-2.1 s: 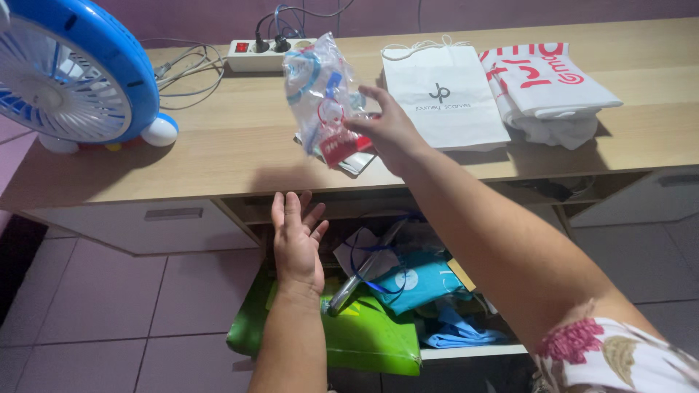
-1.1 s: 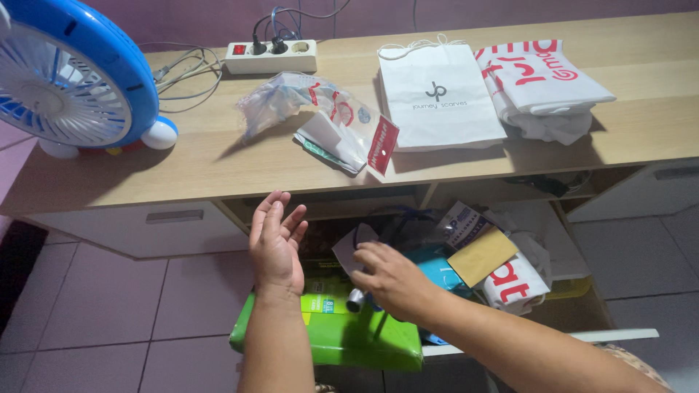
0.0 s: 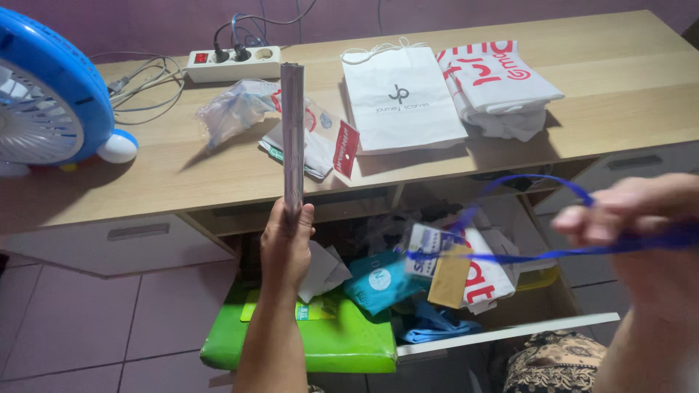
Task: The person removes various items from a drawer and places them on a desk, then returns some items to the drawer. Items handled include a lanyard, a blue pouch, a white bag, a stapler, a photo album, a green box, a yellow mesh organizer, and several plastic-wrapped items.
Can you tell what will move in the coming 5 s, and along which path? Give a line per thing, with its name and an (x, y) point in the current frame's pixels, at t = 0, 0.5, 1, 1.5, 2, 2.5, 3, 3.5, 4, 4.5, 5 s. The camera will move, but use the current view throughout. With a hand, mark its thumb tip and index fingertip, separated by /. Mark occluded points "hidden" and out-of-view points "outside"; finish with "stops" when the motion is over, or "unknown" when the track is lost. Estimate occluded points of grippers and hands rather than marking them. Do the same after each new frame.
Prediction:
silver roll: (293, 147) (275, 141) (309, 151) (305, 177) (183, 181) (360, 191) (308, 171) (248, 176) (222, 189) (262, 139) (274, 121)
ID badge with blue lanyard: (431, 251) (407, 269) (390, 236) (381, 230) (286, 203) (407, 260) (368, 239) (338, 211) (282, 143) (280, 149) (280, 149)
left hand: (310, 206)/(302, 199) (300, 202)/(293, 193) (337, 216)/(346, 206) (355, 224)/(351, 209) (265, 212)/(245, 197) (389, 241)/(382, 224) (356, 224)/(339, 208) (303, 213)/(306, 206) (266, 207)/(258, 195) (248, 207)/(276, 183) (241, 207)/(263, 180)
right hand: (631, 226)/(596, 207) (418, 264)/(403, 232) (406, 221)/(406, 216) (445, 193)/(394, 199) (418, 245)/(413, 243) (406, 219)/(406, 209) (405, 217)/(415, 178) (336, 183)/(337, 166) (288, 144)/(294, 117) (316, 198)/(320, 177) (315, 146)/(305, 123)

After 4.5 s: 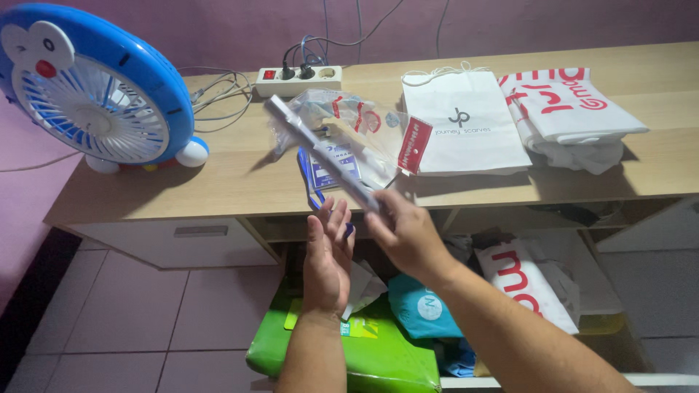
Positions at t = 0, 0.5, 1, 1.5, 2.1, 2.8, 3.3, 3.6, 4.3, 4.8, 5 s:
silver roll: (325, 156) (333, 138) (341, 135) (350, 136) stops
teal fabric pouch: (426, 308) (426, 308) (426, 308) (426, 308) (426, 308) (451, 254) (458, 257) (464, 266) (506, 88) (472, 114) (472, 114)
left hand: (307, 221)/(331, 198) (302, 220)/(321, 194) (285, 221)/(311, 196) (252, 227)/(287, 199) (269, 226)/(300, 203) (406, 236)/(391, 227) (432, 246)/(444, 241) (466, 267)/(462, 260) (443, 251)/(444, 239) (385, 221)/(388, 211) (368, 219)/(372, 209)
right hand: (371, 216)/(375, 195) (369, 164)/(361, 142) (383, 158)/(376, 147) (327, 236)/(321, 231) (432, 315)/(414, 261) (462, 298)/(467, 233) (489, 258)/(483, 212) (481, 254)/(466, 241) (539, 92)/(532, 83) (471, 220)/(470, 204) (444, 320)/(438, 279)

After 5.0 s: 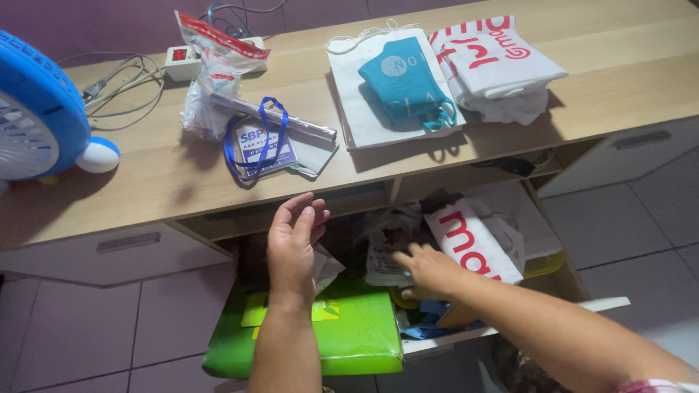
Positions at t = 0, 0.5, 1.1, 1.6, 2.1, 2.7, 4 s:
small white plastic bag with black logo: (391, 247) (391, 247) (391, 247) (396, 239) (423, 233) (363, 98) (344, 112)
folded white paper: (324, 269) (324, 269) (324, 269) (324, 269) (324, 269) (324, 269) (365, 283)
left hand: (309, 208)/(313, 196) (289, 209)/(292, 197) (241, 210)/(243, 198) (204, 223)/(208, 211) (172, 237)/(174, 223) (170, 239)/(172, 225) (351, 276)/(348, 252)
right hand: (405, 294)/(395, 254) (422, 275)/(400, 258) (399, 297)/(421, 295) (397, 250)/(412, 255) (448, 237)/(435, 221) (371, 94)/(388, 70) (371, 264)/(360, 253)

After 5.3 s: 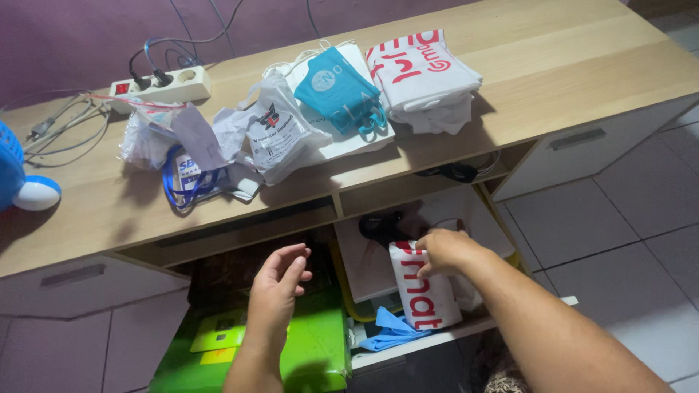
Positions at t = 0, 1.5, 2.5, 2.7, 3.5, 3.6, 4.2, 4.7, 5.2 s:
folded white bag with red lettering: (426, 284) (348, 215) (401, 55) (367, 70) stops
black hand gripper: (388, 227) (388, 227) (388, 227) (388, 227) (364, 270) (370, 230) (519, 82) (507, 104) (507, 104)
flat white paper bag with smartwatch picture: (421, 240) (421, 240) (421, 240) (421, 240) (421, 240) (421, 240) (421, 240) (421, 240) (395, 238)
left hand: (303, 253)/(303, 239) (295, 240)/(278, 213) (247, 228)/(245, 217) (238, 233)/(237, 221) (215, 236)/(217, 224) (215, 236)/(216, 224) (204, 240)/(205, 228) (208, 237)/(209, 225) (210, 236)/(210, 226)
right hand: (421, 280)/(418, 251) (398, 214)/(393, 182) (427, 76)/(412, 21) (394, 163)/(380, 160) (389, 282)/(366, 249) (402, 251)/(373, 208) (509, 106)/(537, 78) (508, 190)/(526, 180) (454, 243)/(489, 242)

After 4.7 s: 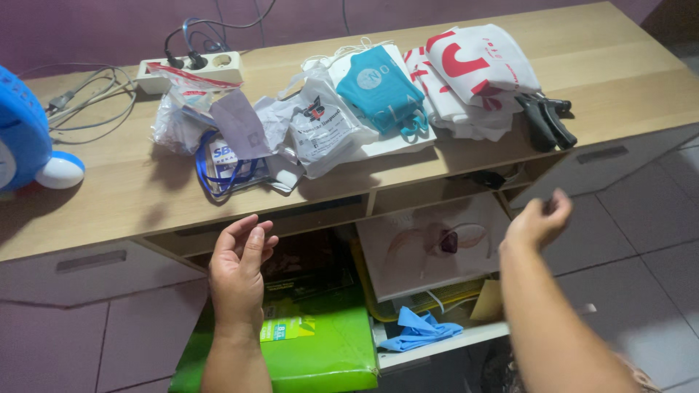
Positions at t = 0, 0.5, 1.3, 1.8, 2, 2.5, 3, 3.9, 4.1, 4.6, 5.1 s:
flat white paper bag with smartwatch picture: (440, 245) (449, 241) (445, 241) (528, 308) (630, 358) (600, 54) (571, 94) (550, 125) stops
light blue cloth: (419, 331) (419, 331) (419, 331) (419, 331) (419, 331) (419, 331) (419, 331) (419, 331) (419, 331) (397, 327) (431, 254)
left hand: (259, 229)/(257, 217) (259, 228)/(257, 218) (261, 227)/(259, 216) (256, 232)/(255, 219) (249, 239)/(248, 224) (240, 235)/(239, 221) (251, 226)/(250, 213) (253, 224)/(252, 212) (247, 224)/(245, 213) (254, 227)/(253, 215) (252, 227)/(251, 215)
right hand: (537, 201)/(555, 191) (478, 249)/(511, 250) (458, 240)/(447, 240) (538, 275)/(528, 274) (653, 303)/(637, 291) (695, 32)/(668, 8) (587, 84)/(574, 83) (455, 279)/(448, 252) (469, 275)/(469, 278) (411, 333)/(409, 312) (450, 254)/(427, 242)

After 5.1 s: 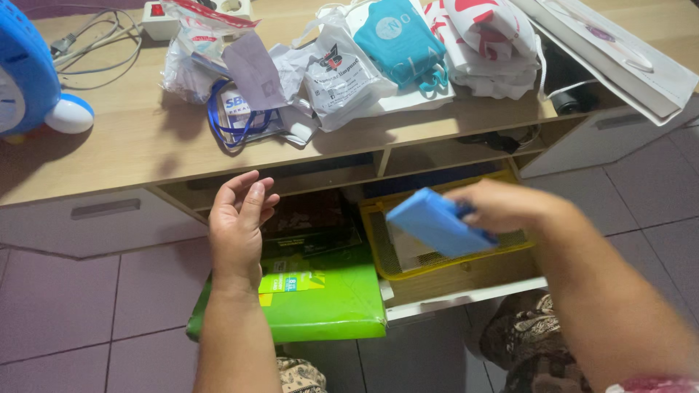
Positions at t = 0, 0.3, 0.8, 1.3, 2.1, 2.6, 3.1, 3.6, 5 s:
light blue cloth: (439, 223) (453, 14) (375, 49) (375, 49) (375, 49) hidden hidden hidden hidden
brown patterned Wadimor box: (307, 218) (307, 218) (307, 218) (293, 224) (319, 268) (328, 102) (372, 46) (362, 54) (387, 38)
left hand: (260, 186)/(258, 175) (251, 184)/(250, 172) (234, 190)/(234, 179) (264, 241)/(237, 241) (258, 262)/(253, 287) (63, 261)/(149, 215) (195, 211)/(184, 206) (197, 212)/(186, 209) (187, 215)/(172, 210)
right hand: (457, 225)/(435, 213) (480, 6)/outside (385, 121)/(378, 95) (340, 215)/(348, 217) (387, 271)/(372, 285) (470, 178)/(426, 164) (395, 82)/(388, 83) (401, 92)/(406, 93) (369, 225)/(349, 215)

